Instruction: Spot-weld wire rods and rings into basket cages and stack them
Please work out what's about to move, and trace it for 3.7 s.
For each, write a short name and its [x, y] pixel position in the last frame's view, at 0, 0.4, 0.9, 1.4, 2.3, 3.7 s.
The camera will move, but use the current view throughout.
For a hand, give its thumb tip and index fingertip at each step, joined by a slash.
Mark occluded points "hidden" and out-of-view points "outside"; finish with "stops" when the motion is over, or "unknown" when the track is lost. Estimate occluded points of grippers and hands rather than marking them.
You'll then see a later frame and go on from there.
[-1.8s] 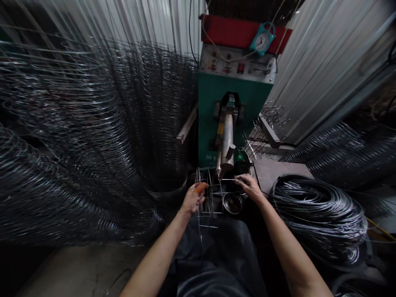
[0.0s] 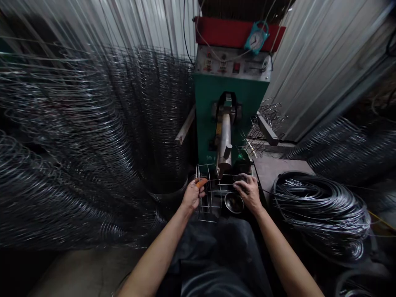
wire basket cage with arched handles: [210, 191] [209, 190] [210, 187] [209, 196] [203, 263] [204, 214]
left hand: [208, 181]/[204, 180] [208, 179]/[204, 178] [208, 174]/[204, 175] [205, 185]/[202, 185] [171, 236]/[181, 235] [202, 209]/[199, 209]
right hand: [235, 184]/[233, 184] [235, 182]/[233, 183] [234, 178]/[233, 179] [232, 188]/[232, 188] [237, 281]/[234, 249] [247, 193]/[241, 193]

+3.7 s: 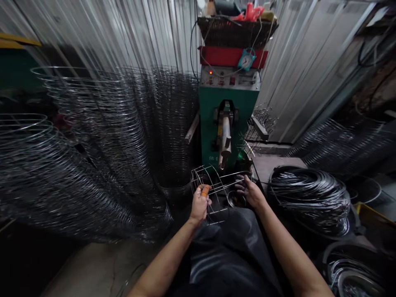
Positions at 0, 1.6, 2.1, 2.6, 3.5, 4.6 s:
wire basket cage with arched handles: [211, 192] [214, 180] [201, 198] [218, 238] [212, 208] [215, 191]
left hand: [210, 185]/[207, 187] [213, 169]/[211, 172] [185, 196]/[185, 198] [193, 210]/[202, 211] [210, 219]/[203, 207] [216, 187]/[205, 180]
right hand: [244, 176]/[240, 177] [226, 153]/[230, 157] [248, 207]/[247, 205] [237, 254]/[232, 246] [226, 232]/[224, 225] [234, 173]/[236, 174]

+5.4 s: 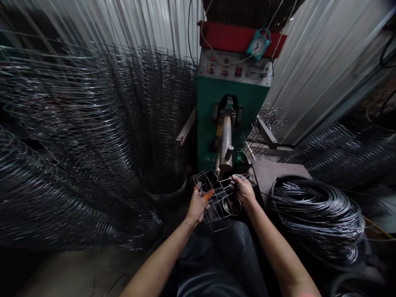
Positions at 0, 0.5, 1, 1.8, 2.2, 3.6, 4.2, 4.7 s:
wire basket cage with arched handles: [214, 200] [214, 200] [213, 199] [212, 196] [210, 194] [199, 243] outside [209, 267]
left hand: [214, 189]/[202, 183] [213, 187]/[202, 182] [213, 187]/[203, 182] [211, 187]/[200, 181] [209, 181]/[198, 177] [159, 231]/[175, 209] [185, 193]/[194, 167] [201, 194]/[206, 185]
right hand: [232, 175]/[234, 176] [230, 174]/[233, 175] [230, 173]/[232, 176] [228, 173]/[229, 173] [225, 168]/[226, 169] unknown

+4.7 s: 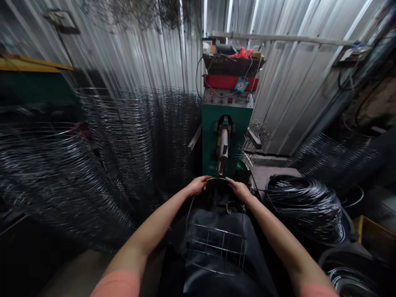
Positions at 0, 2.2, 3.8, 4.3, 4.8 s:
wire basket cage with arched handles: [216, 239] [223, 234] [216, 231] [217, 232] [198, 226]
left hand: [207, 182]/[211, 177] [210, 169]/[211, 177] [184, 209]/[185, 222] [194, 239]/[203, 238] [190, 237]/[184, 229]
right hand: [230, 185]/[227, 179] [227, 176]/[227, 179] unknown

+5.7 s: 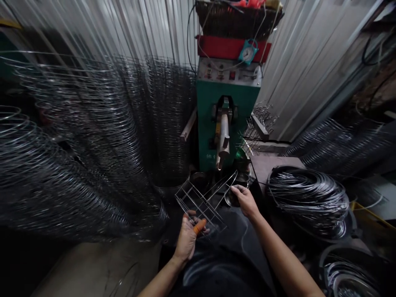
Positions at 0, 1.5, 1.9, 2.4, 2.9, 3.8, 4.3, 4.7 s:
wire basket cage with arched handles: [202, 206] [201, 193] [201, 193] [199, 194] [200, 193] [197, 225] [192, 222] [200, 218]
short wire rod: [230, 186] [220, 171] hidden hidden hidden hidden hidden hidden
left hand: [204, 220]/[194, 214] [201, 192]/[193, 192] [203, 195]/[195, 195] [202, 193]/[193, 193] [201, 192]/[194, 191] [191, 256]/[192, 249] [181, 228]/[180, 220] unknown
right hand: [231, 186]/[230, 191] [222, 169]/[222, 173] [219, 197]/[218, 200] [216, 198]/[214, 202] [220, 204]/[216, 201] [214, 216]/[207, 213] [363, 296]/[359, 292] outside

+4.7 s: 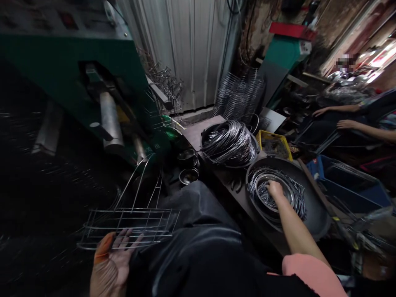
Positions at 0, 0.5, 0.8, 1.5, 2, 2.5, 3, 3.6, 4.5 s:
wire basket cage with arched handles: [119, 230] [133, 218] [124, 223] [125, 224] [127, 215] [121, 209] [118, 206] [117, 207] [117, 209]
short wire rod: hidden [185, 171] [149, 174] [144, 177] [140, 170] [135, 164] [135, 161] hidden hidden
right hand: [266, 186]/[266, 184] [191, 169]/[192, 173] [149, 173]/[154, 178] [144, 177]/[150, 182] [142, 170]/[146, 174] [137, 164]/[142, 168] [137, 162]/[140, 166] [140, 201]/[141, 206] [135, 200]/[136, 204]

